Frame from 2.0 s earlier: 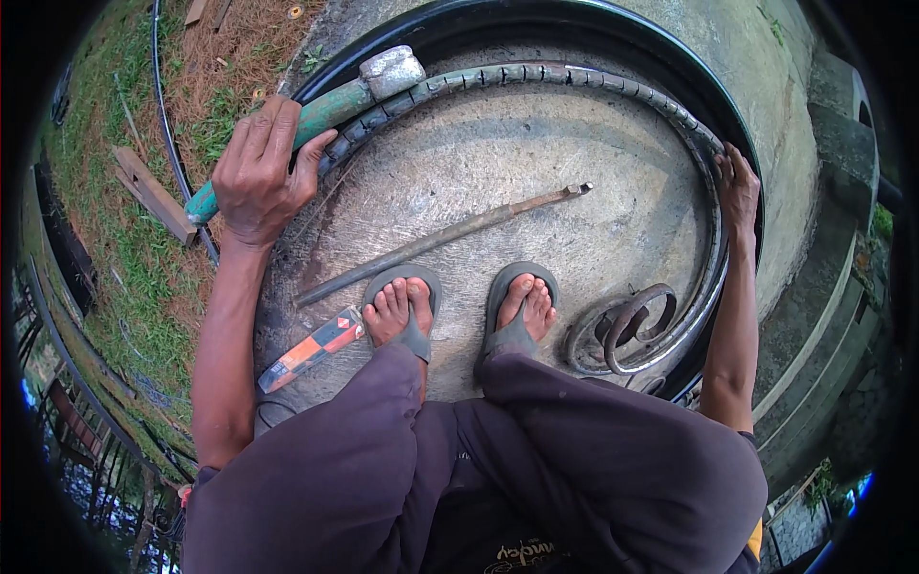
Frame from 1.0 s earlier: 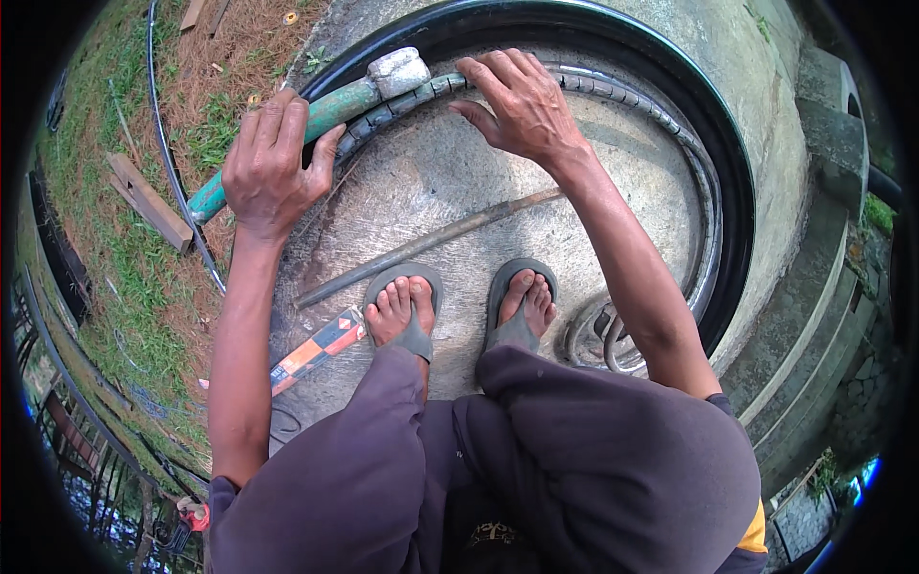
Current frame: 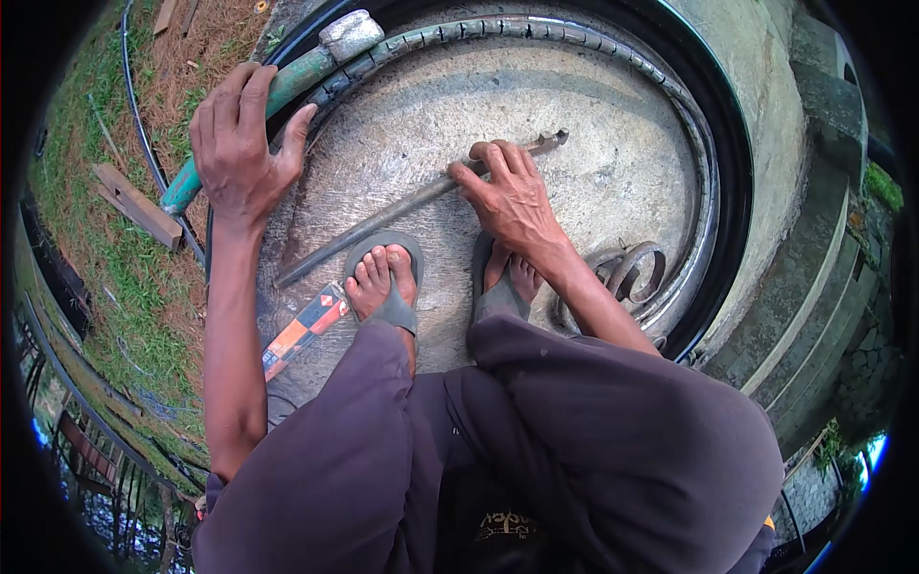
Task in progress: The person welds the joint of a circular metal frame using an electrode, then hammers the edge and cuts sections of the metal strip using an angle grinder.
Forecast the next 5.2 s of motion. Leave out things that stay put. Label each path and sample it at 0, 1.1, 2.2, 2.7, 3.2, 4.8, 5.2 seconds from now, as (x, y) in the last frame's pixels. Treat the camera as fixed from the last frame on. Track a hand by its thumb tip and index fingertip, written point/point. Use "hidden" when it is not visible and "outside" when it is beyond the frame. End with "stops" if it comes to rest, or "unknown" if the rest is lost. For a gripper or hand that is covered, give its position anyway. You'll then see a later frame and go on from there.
green-handled hammer: (290, 83) (278, 95) (272, 95) (270, 97) (257, 48) outside outside
metal bar with rusty notched end: (428, 194) (686, 157) (644, 19) (664, 98) (563, 204) (556, 220) (556, 220)
notched spiral metal pipe: (553, 30) (553, 30) (553, 30) (553, 30) (553, 30) (607, 34) (606, 39)
left hand: (322, 115)/(294, 76) (275, 125)/(236, 104) (269, 120)/(241, 99) (263, 127)/(234, 108) (245, 92)/(215, 90) (327, 110)/(295, 26) (325, 112)/(293, 29)
right hand: (468, 199)/(460, 166) (685, 157)/(682, 119) (597, 23)/(610, 22) (613, 106)/(620, 93) (579, 198)/(580, 179) (709, 176)/(699, 197) (697, 186)/(685, 204)

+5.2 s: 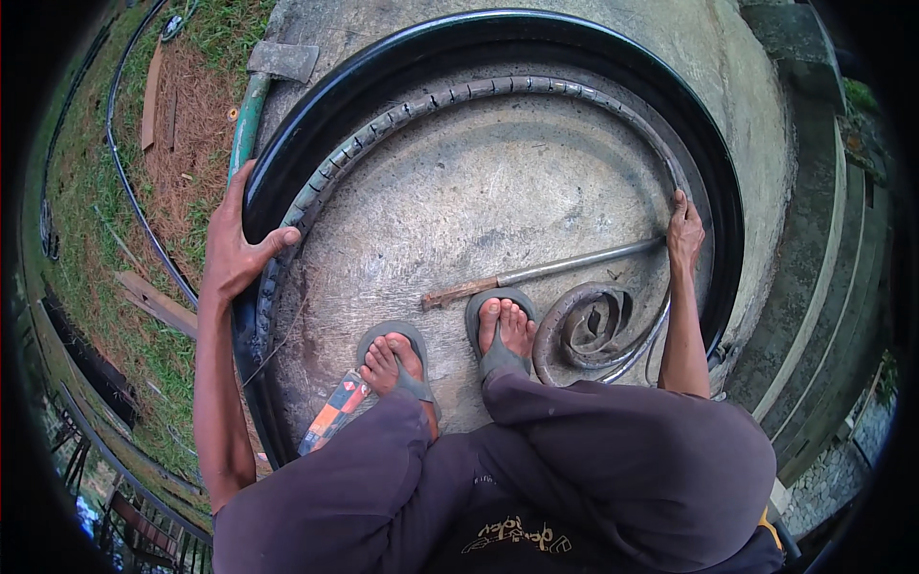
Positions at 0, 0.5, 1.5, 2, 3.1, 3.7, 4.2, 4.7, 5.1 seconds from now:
notched spiral metal pipe: (531, 86) (530, 66) (442, 81) (426, 82) (474, 79) (509, 81) (490, 79) (448, 72) (455, 70)
thin filler wire: (273, 353) (273, 353) (273, 353) (273, 353) (257, 457) (284, 447) (301, 430) stops
left hand: (301, 236)/(255, 160) (309, 238)/(259, 159) (243, 318)/(215, 309) (260, 364)/(233, 348) (414, 339)/(393, 334) (381, 357)/(364, 339) (355, 378)/(340, 362) (356, 348)/(340, 329) (362, 348)/(351, 329)
right hand: (681, 189)/(676, 208) (670, 184)/(668, 215) (690, 200)/(686, 219) (692, 190)/(689, 209) (690, 194)/(687, 213) (687, 193)/(683, 211) (656, 198)/(668, 184) (635, 130)/(651, 102) (650, 125)/(656, 111)

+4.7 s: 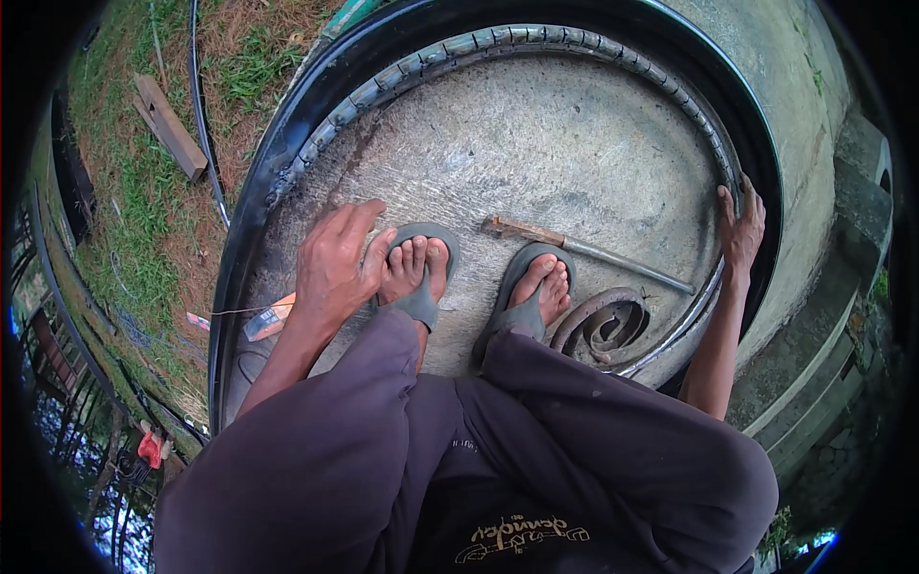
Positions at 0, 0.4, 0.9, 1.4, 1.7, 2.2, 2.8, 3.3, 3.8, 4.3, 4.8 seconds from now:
notched spiral metal pipe: (589, 42) (599, 42) (572, 35) (565, 36) (540, 38) (530, 47) (728, 179) (535, 38) stops
thin filler wire: (273, 307) (277, 304) (295, 302) (288, 303) (281, 306) (277, 309) hidden hidden hidden hidden hidden
welding electrode holder with electrode: hidden hidden hidden hidden hidden hidden (660, 467) (615, 454) (615, 448) (619, 456) (612, 450)
left hand: (388, 237)/(380, 207) (395, 239)/(394, 213) (432, 249)/(434, 223) (435, 249)/(439, 224) (424, 249)/(424, 225) (408, 250)/(410, 224) (434, 228)/(436, 210) (408, 163)/(414, 150) (305, 133)/(320, 118) (235, 198)/(236, 183) unknown
right hand: (723, 187)/(744, 175) (736, 191)/(746, 183) (726, 185)/(738, 177) (727, 213)/(741, 204) (726, 226)/(739, 216) (723, 234)/(737, 224) (698, 288)/(720, 278) (526, 437)/(519, 452) (593, 436)/(590, 456) (597, 441)/(597, 457) (587, 436)/(580, 444)

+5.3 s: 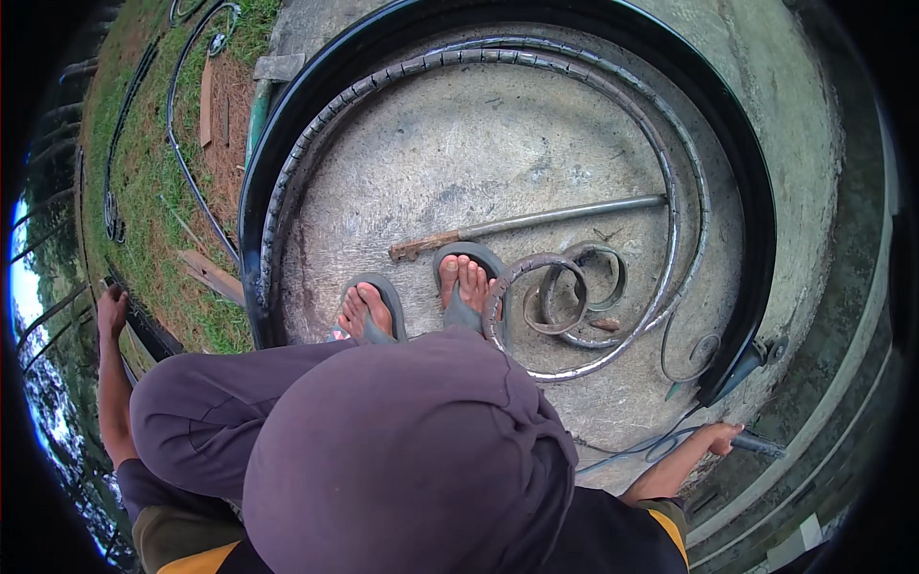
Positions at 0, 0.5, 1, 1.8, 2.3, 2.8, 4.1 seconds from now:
thin filler wire: hidden hidden (286, 349) (279, 307) stops
welding electrode holder with electrode: (754, 443) (879, 340) (357, 301) (365, 295) stops
left hand: (125, 285)/(121, 284) (291, 321)/(283, 308) (292, 349)/(287, 341) (279, 317)/(278, 308) stops
right hand: (741, 424)/(731, 429) (849, 347)/(855, 304) (494, 293)/(456, 248) (471, 319)/(450, 276) stops

